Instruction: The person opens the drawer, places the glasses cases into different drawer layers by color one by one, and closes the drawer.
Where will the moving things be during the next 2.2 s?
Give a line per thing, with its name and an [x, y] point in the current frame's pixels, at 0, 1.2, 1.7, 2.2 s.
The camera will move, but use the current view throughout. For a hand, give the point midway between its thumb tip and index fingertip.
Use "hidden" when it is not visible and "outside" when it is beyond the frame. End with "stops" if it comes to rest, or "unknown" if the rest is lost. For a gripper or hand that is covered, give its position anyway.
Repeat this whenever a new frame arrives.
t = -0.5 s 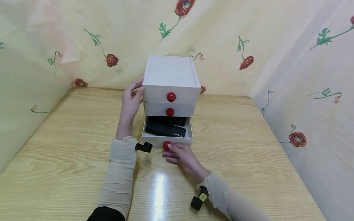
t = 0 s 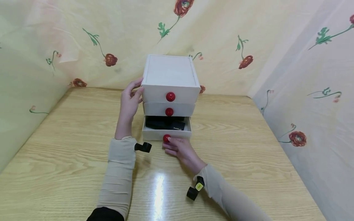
white drawer with red knob: [167, 133] [167, 124] stops
right hand: [172, 139] [173, 127] [173, 126] [173, 124]

